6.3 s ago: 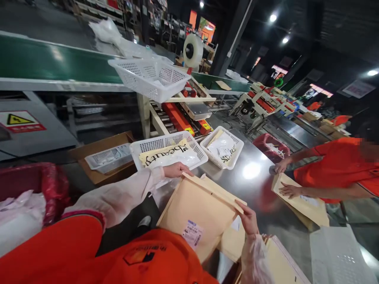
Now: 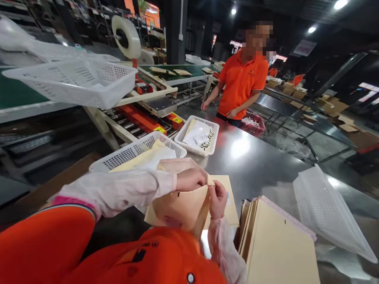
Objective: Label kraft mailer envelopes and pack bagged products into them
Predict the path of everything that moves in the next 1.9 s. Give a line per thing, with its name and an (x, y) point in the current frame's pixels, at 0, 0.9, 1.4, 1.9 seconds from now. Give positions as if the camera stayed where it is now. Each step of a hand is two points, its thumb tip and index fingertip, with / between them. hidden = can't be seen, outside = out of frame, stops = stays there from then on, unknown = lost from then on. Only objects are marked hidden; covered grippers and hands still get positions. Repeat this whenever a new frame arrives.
kraft mailer envelope: (179, 202) (166, 205) (167, 204) (171, 206)
left hand: (206, 185)/(205, 188) (181, 146)/(181, 152) (161, 166)/(162, 166) unknown
right hand: (209, 186)/(208, 182) (205, 187)/(205, 196) (209, 187)/(210, 198) (206, 191)/(206, 203)

